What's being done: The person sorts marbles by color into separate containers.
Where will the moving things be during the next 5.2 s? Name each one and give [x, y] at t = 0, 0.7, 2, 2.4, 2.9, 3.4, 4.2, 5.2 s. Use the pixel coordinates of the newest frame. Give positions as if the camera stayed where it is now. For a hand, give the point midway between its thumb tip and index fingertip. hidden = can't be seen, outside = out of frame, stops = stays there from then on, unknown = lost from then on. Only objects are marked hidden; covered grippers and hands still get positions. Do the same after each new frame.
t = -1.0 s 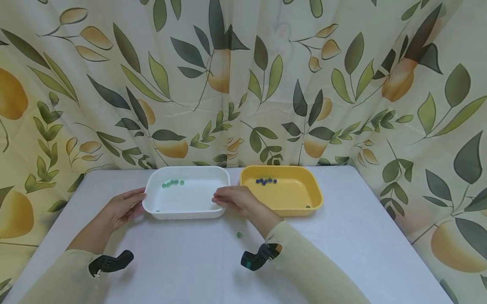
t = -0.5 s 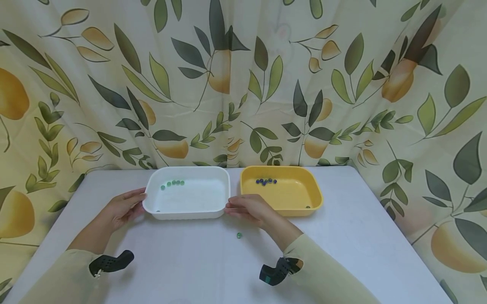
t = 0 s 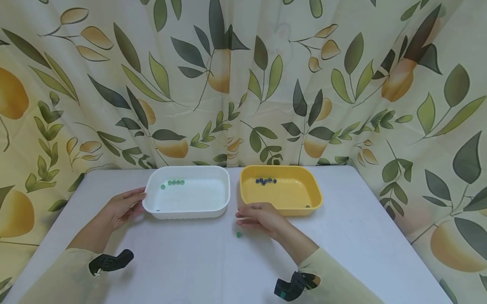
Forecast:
green glass marble: [239, 235] [239, 235] hidden hidden hidden hidden [232, 224] [221, 206]
right hand: [247, 210] [251, 224] [247, 232] [247, 233] [246, 232] [247, 233] [241, 221] [231, 203]

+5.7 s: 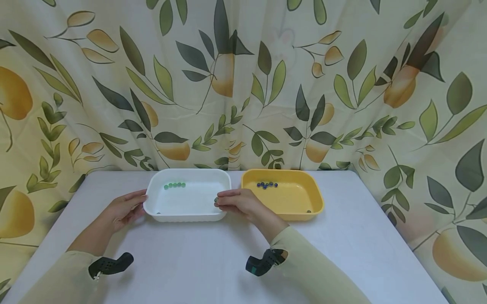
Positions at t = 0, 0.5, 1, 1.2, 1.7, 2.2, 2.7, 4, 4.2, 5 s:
green glass marble: [216, 200] [208, 197] [206, 193] [205, 190] [205, 187] [193, 187] stops
right hand: [226, 197] [219, 194] [216, 190] [215, 188] [215, 185] [216, 182] [217, 183] [229, 179] [235, 179] [251, 180]

